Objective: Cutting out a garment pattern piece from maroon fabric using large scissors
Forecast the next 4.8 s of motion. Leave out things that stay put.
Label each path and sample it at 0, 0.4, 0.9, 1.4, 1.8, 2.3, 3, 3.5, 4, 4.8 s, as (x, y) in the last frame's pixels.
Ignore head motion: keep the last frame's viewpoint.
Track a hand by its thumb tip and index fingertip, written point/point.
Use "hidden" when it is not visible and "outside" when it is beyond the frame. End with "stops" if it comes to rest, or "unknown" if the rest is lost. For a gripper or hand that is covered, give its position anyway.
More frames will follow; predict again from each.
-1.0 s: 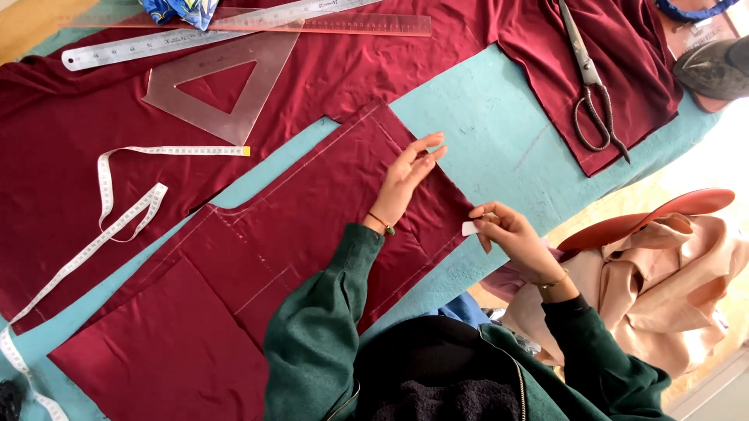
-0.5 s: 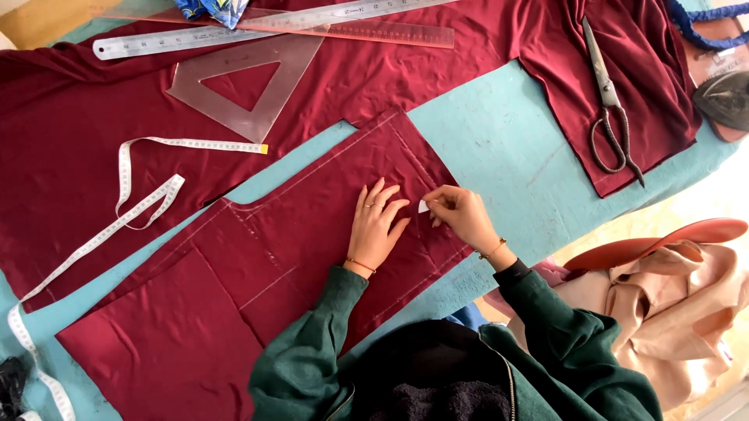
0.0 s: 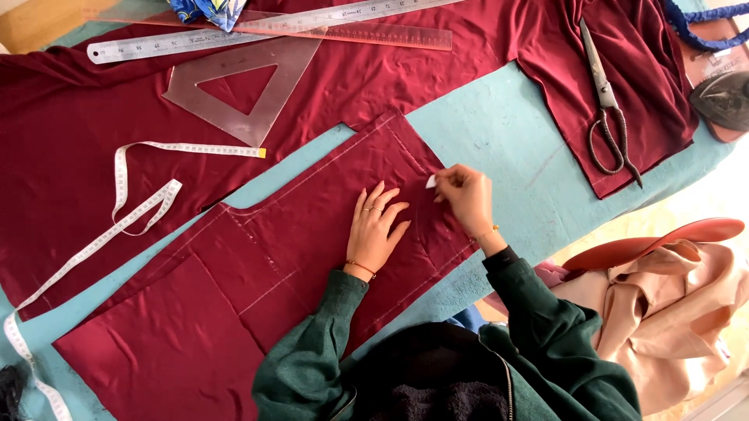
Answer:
white tailor's chalk: (431, 182) (449, 177) (427, 199) (423, 238) (454, 269) (507, 194) stops
maroon fabric pattern piece with chalk lines: (277, 263) (277, 263) (277, 263) (277, 263) (277, 263) (282, 276) (315, 273) (316, 259) (544, 284) (658, 315)
left hand: (410, 221)/(407, 205) (410, 218)/(409, 200) (404, 215)/(408, 195) (405, 213)/(418, 197) (405, 214)/(417, 198) (151, 357)/(121, 362) (192, 353)/(180, 343) (205, 370)/(213, 328) (399, 345)/(410, 312) (580, 313)/(553, 294)
right hand: (439, 181)/(436, 178) (456, 177)/(453, 171) (434, 196)/(433, 190) (426, 234)/(426, 232) (456, 260)/(451, 261) (485, 189)/(489, 176) (447, 189)/(452, 186) (443, 196)/(465, 200) (693, 269)/(705, 275) (720, 335)/(730, 335)

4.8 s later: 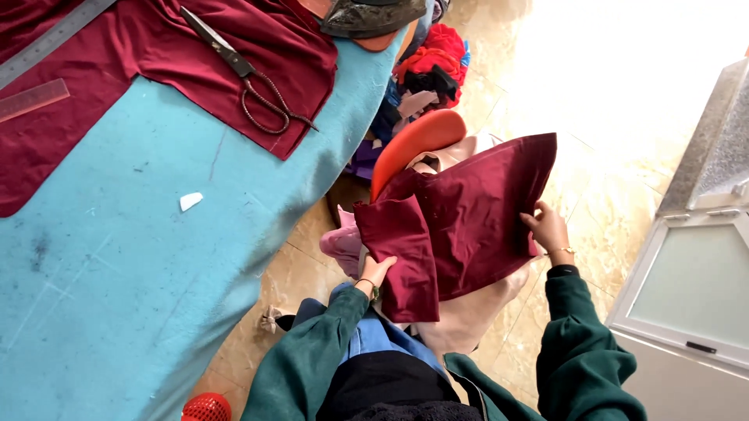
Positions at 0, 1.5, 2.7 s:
maroon fabric pattern piece with chalk lines: (456, 225) (417, 218) hidden
large metal scissors: (243, 70) (241, 72) outside
left hand: (400, 257)/(381, 250) (123, 349)/(100, 342) outside
right hand: (516, 213)/(529, 208) (270, 111)/(274, 80) outside

